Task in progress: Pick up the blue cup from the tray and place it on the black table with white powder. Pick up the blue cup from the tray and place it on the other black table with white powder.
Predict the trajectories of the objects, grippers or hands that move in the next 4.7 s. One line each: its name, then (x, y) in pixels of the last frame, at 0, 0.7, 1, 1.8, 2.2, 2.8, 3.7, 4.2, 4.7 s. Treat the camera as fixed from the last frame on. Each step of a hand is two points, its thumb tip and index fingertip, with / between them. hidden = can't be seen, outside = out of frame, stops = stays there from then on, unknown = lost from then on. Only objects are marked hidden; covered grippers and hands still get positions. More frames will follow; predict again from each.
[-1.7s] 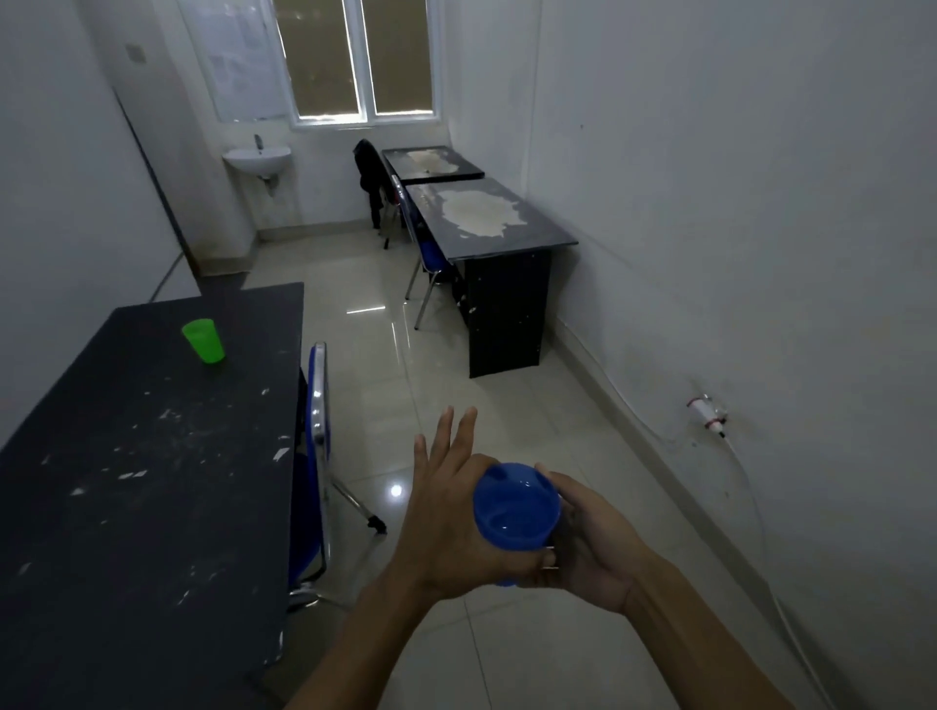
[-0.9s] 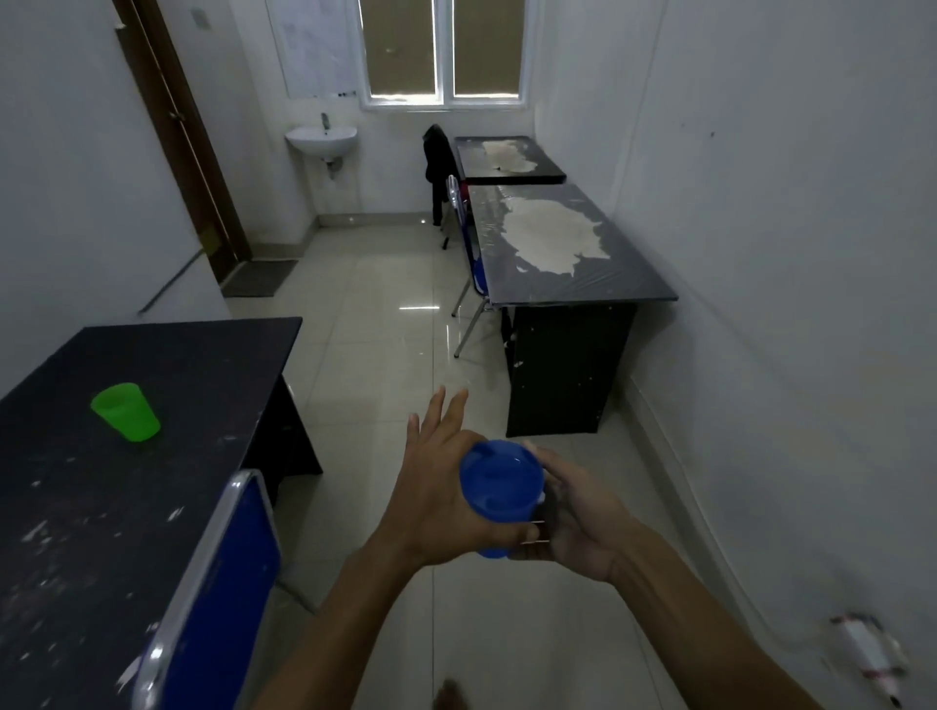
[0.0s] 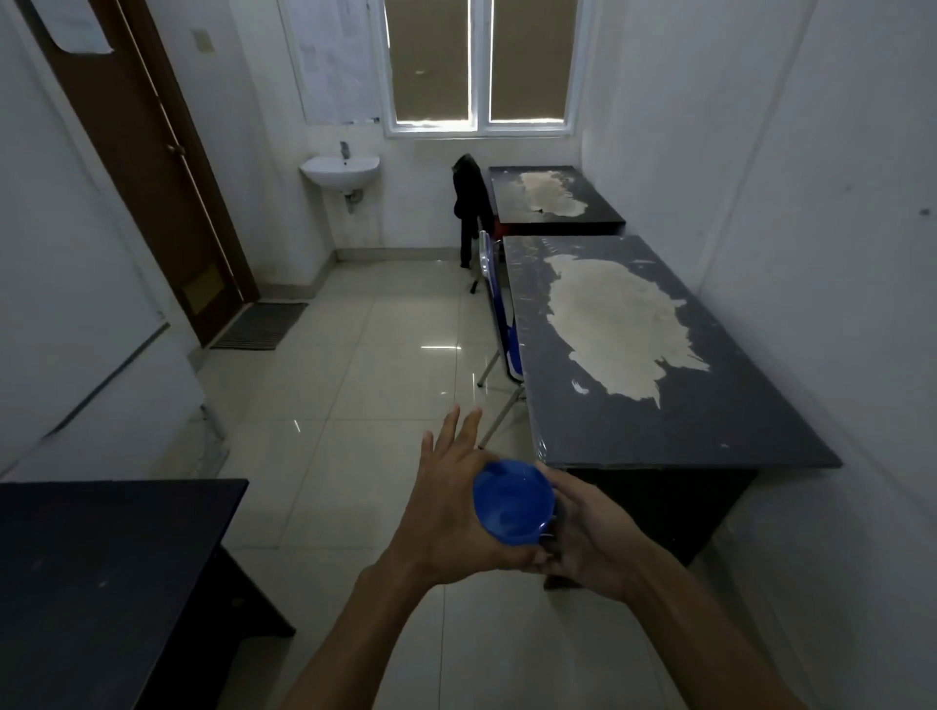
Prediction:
blue plastic cup: (512, 504) (491, 316) (485, 278) (542, 255) (572, 263) (594, 287) stops
left hand: (542, 547)/(519, 459) (507, 322)/(500, 297) (494, 274)/(496, 260) (544, 257)/(553, 243) (569, 277)/(585, 264) (587, 297)/(605, 291) (591, 298)/(609, 295) (594, 271)/(624, 270) (574, 326)/(621, 334)
right hand: (534, 472)/(507, 495) (503, 306)/(491, 331) (500, 276)/(490, 296) (558, 266)/(551, 272) (592, 286)/(588, 285) (585, 304)/(604, 312) (589, 308)/(607, 317) (585, 307)/(605, 314) (561, 356)/(592, 376)

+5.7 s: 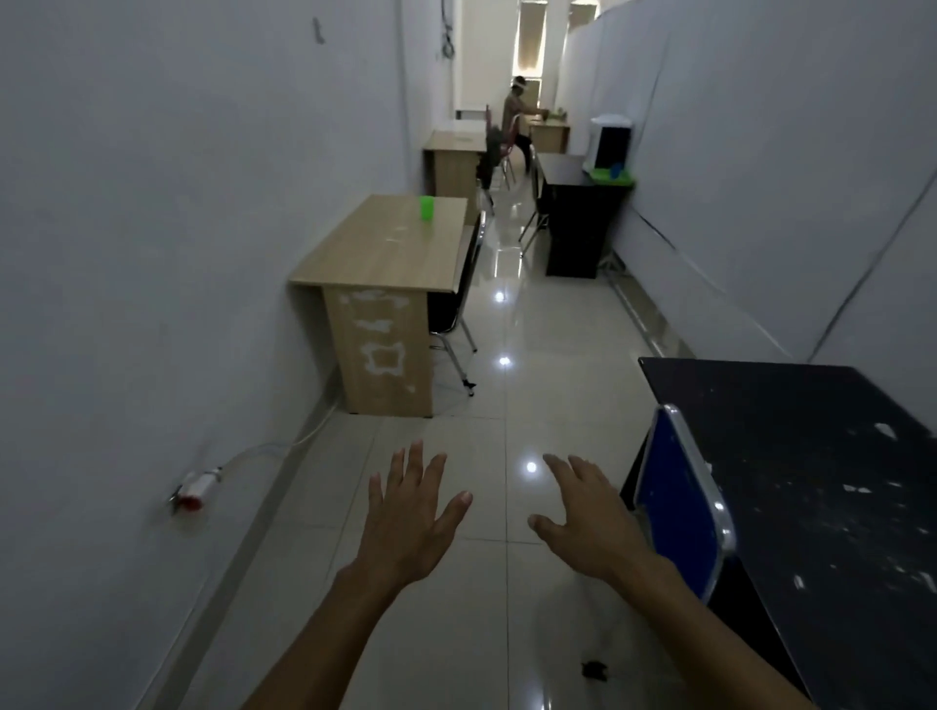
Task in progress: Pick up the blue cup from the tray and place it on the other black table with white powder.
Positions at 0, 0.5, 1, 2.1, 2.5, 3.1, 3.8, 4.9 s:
left hand: (465, 489)/(439, 446) (512, 322)/(497, 302) (540, 244)/(528, 234) (570, 160)/(564, 153) (576, 151)/(570, 146) (584, 141)/(579, 136) (596, 141)/(591, 136) (606, 160)/(604, 158)
right hand: (528, 511)/(550, 447) (556, 339)/(576, 307) (570, 247)/(584, 225) (591, 158)/(601, 145) (592, 149)/(601, 138) (601, 138)/(609, 131) (606, 144)/(613, 140) (611, 162)/(622, 164)

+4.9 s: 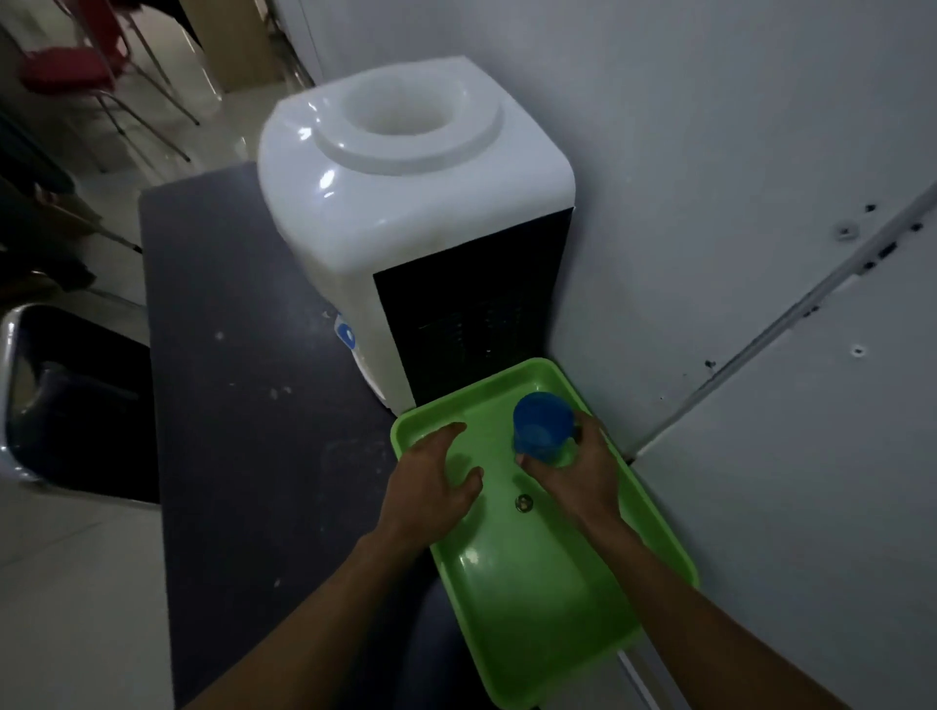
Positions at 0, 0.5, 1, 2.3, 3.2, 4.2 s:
blue plastic cup: (542, 426) (542, 426) (541, 455) hidden hidden hidden
left hand: (481, 470)/(459, 421) (480, 455)/(449, 409) (473, 462)/(439, 413) unknown
right hand: (514, 458)/(561, 413) (503, 444)/(543, 401) (502, 486)/(547, 418) unknown

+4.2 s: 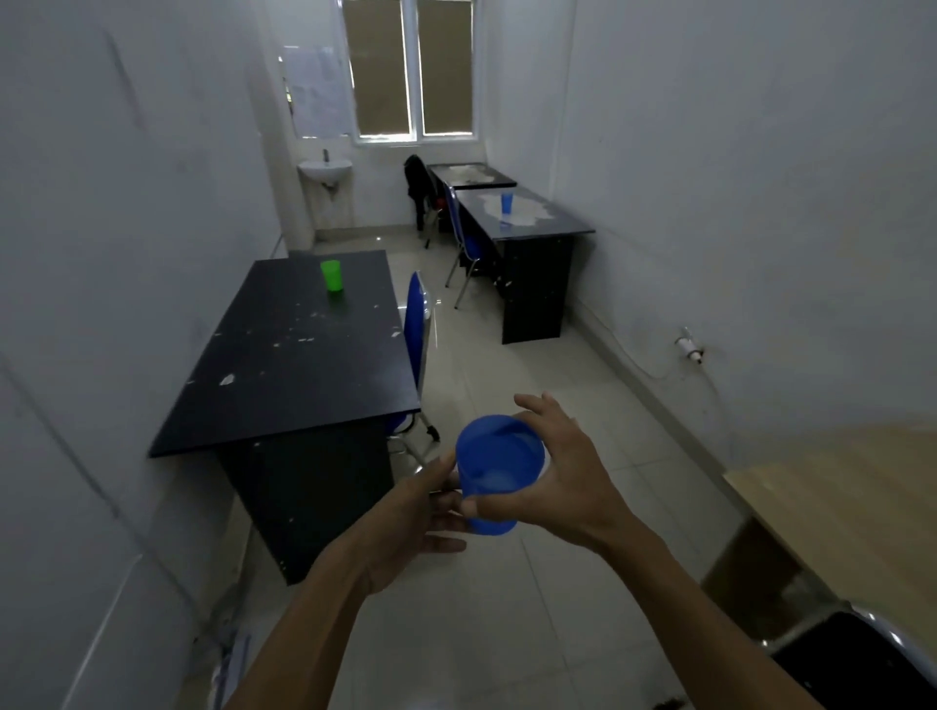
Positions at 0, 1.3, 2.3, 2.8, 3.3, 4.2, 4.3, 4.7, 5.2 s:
blue plastic cup: (498, 466) (515, 237) (482, 190) (460, 176) (435, 166) (406, 149) (406, 147) (407, 143) (409, 139)
left hand: (457, 451)/(485, 476) (500, 231)/(510, 252) (472, 187)/(479, 199) (451, 176)/(457, 186) (429, 163)/(432, 176) (399, 146)/(405, 156) (399, 145)/(404, 154) (402, 140)/(407, 150) (404, 136)/(409, 145)
right hand: (464, 508)/(493, 415) (505, 237)/(513, 224) (476, 191)/(480, 180) (456, 177)/(459, 164) (432, 169)/(433, 157) (402, 150)/(405, 143) (402, 148)/(404, 141) (403, 144)/(406, 138) (404, 138)/(410, 135)

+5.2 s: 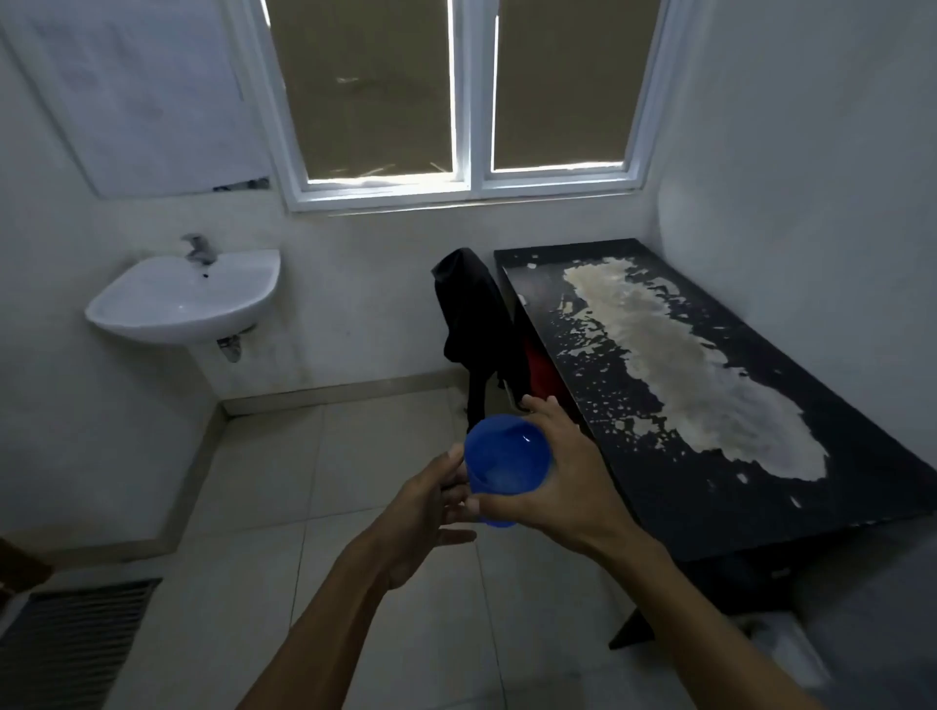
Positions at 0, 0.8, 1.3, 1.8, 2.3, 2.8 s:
blue plastic cup: (507, 461) (554, 261) (606, 229) (655, 247) (649, 286) (646, 317)
left hand: (465, 450)/(497, 470) (535, 249)/(549, 277) (594, 218)/(603, 244) (644, 237)/(652, 260) (644, 278)/(642, 301) (638, 285)/(638, 308)
right hand: (470, 504)/(512, 405) (533, 267)/(560, 238) (581, 228)/(620, 210) (627, 247)/(667, 229) (633, 277)/(664, 264) (629, 312)/(667, 317)

